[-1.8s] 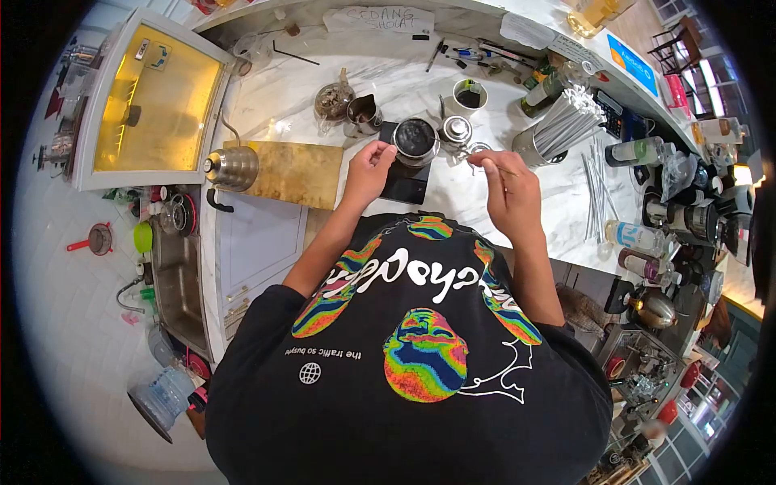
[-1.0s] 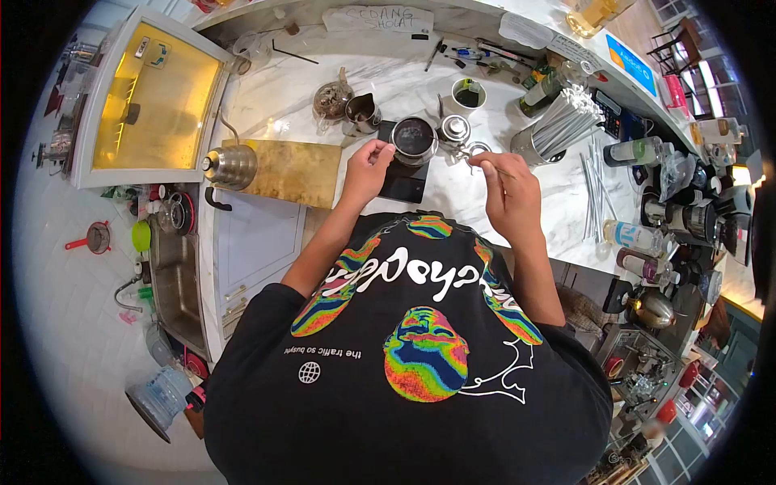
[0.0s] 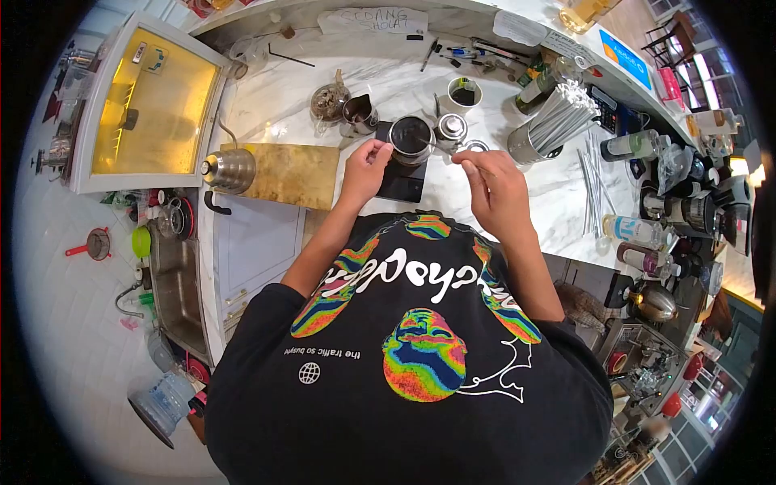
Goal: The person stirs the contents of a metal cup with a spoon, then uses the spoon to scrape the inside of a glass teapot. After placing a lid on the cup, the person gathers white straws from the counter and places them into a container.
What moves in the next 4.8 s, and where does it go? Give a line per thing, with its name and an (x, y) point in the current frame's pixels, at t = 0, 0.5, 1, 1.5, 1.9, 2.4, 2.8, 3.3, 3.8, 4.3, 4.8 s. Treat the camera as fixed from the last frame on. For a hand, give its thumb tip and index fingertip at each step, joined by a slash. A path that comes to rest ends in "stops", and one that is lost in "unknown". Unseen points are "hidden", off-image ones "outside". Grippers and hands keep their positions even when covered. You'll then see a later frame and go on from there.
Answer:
long twisted bar spoon: (446, 152) (455, 150) (451, 155) (448, 149) (449, 149) (458, 152) (458, 152) (453, 161) (443, 162) (439, 158) (431, 166)
right hand: (465, 163)/(462, 159) (473, 161)/(470, 156) (473, 164)/(468, 160) (468, 161)/(463, 157) (468, 158)/(464, 155) (476, 159)/(473, 155) (476, 161)/(473, 157) (473, 170)/(468, 165) (461, 173)/(458, 167) (457, 173)/(454, 167) (447, 184)/(444, 177)

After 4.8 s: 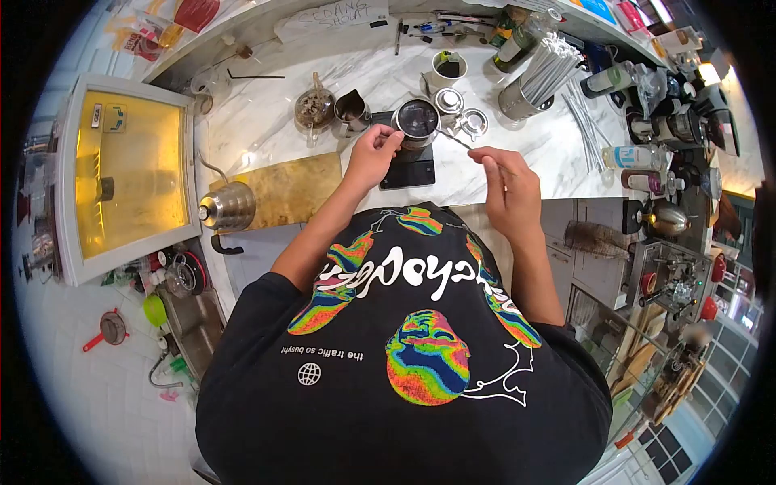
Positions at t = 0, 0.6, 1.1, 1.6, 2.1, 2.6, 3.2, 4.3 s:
long twisted bar spoon: (462, 143) (462, 139) (456, 146) (477, 141) (449, 79) (366, 57) (365, 73) (361, 55)
left hand: (400, 131)/(398, 133) (399, 133)/(399, 136) (398, 137)/(396, 141) (388, 140)/(388, 143) (354, 153)/(358, 153) (332, 160)/(336, 161) (330, 150)/(327, 152) (305, 131)/(312, 141)
right hand: (482, 157)/(477, 151) (479, 158)/(476, 151) (478, 161)/(473, 156) (517, 159)/(506, 153) (520, 68)/(495, 69) (386, 19)/(383, 36) (368, 50)/(370, 63) (380, 57)/(384, 45)

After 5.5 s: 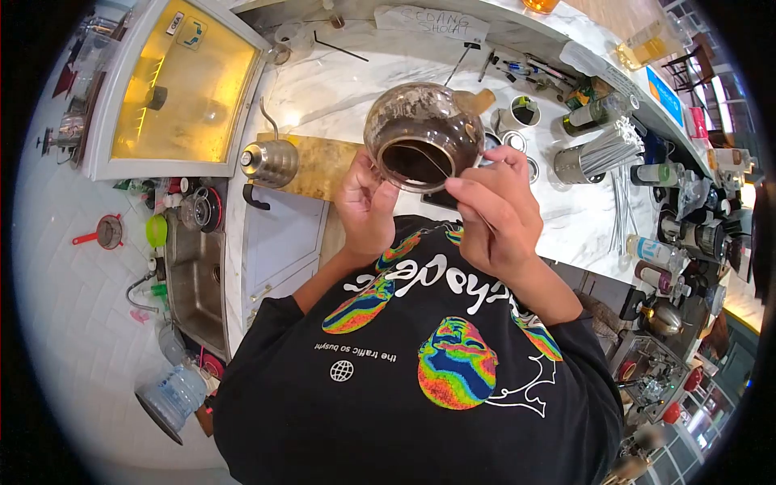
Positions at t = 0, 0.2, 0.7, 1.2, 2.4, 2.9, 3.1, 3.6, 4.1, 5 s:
glass teapot: (423, 135) (452, 146) (489, 166) (527, 181) (480, 185) (427, 141) (389, 145) (338, 149) (359, 133) (383, 124)
metal tablespoon: (439, 170) (494, 206) (562, 232) (588, 236) (535, 229) (488, 182) (423, 187) (346, 186) (366, 175) (418, 143)
left hand: (391, 179)/(379, 194) (416, 194)/(406, 205) (469, 222)/(448, 230) (509, 230)/(488, 243) (466, 235)/(446, 248) (414, 187)/(399, 201) (375, 192)/(362, 202) (323, 190)/(318, 201) (338, 174)/(327, 185) (361, 154)/(350, 167)
right hand: (447, 195)/(450, 182) (495, 236)/(504, 224) (558, 268)/(577, 253) (582, 267)/(598, 250) (560, 234)/(548, 224) (513, 188)/(507, 172) (448, 207)/(447, 189) (362, 208)/(356, 190) (386, 189)/(380, 176) (456, 149)/(443, 140)

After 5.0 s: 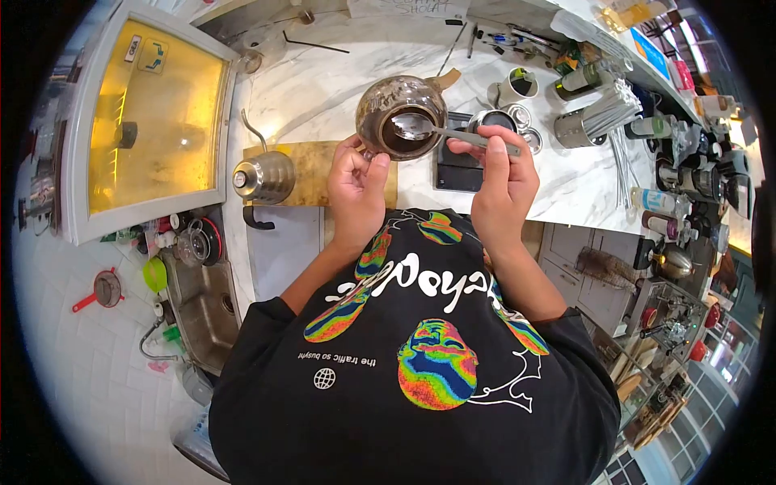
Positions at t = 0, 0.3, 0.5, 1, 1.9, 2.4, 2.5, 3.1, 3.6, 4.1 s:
glass teapot: (401, 116) (412, 115) (416, 117) (424, 121) (421, 152) (420, 153) (420, 153) (440, 141) (452, 121) (450, 119)
metal tablespoon: (452, 133) (498, 134) (552, 138) (563, 136) (458, 194) (457, 197) (461, 196) (491, 168) (567, 150) (562, 131)
left hand: (383, 153)/(372, 170) (395, 147)/(384, 165) (390, 144)/(383, 164) (397, 144)/(390, 163) (399, 194)/(379, 201) (400, 192)/(381, 204) (402, 193)/(381, 203) (418, 179)/(399, 192) (429, 146)/(424, 168) (434, 150)/(431, 173)
right hand: (496, 136)/(477, 128) (541, 144)/(525, 133) (585, 154)/(573, 142) (576, 158)/(578, 147) (467, 215)/(472, 202) (478, 213)/(478, 207) (485, 208)/(480, 198) (527, 174)/(509, 163) (599, 164)/(587, 152) (576, 144)/(575, 135)

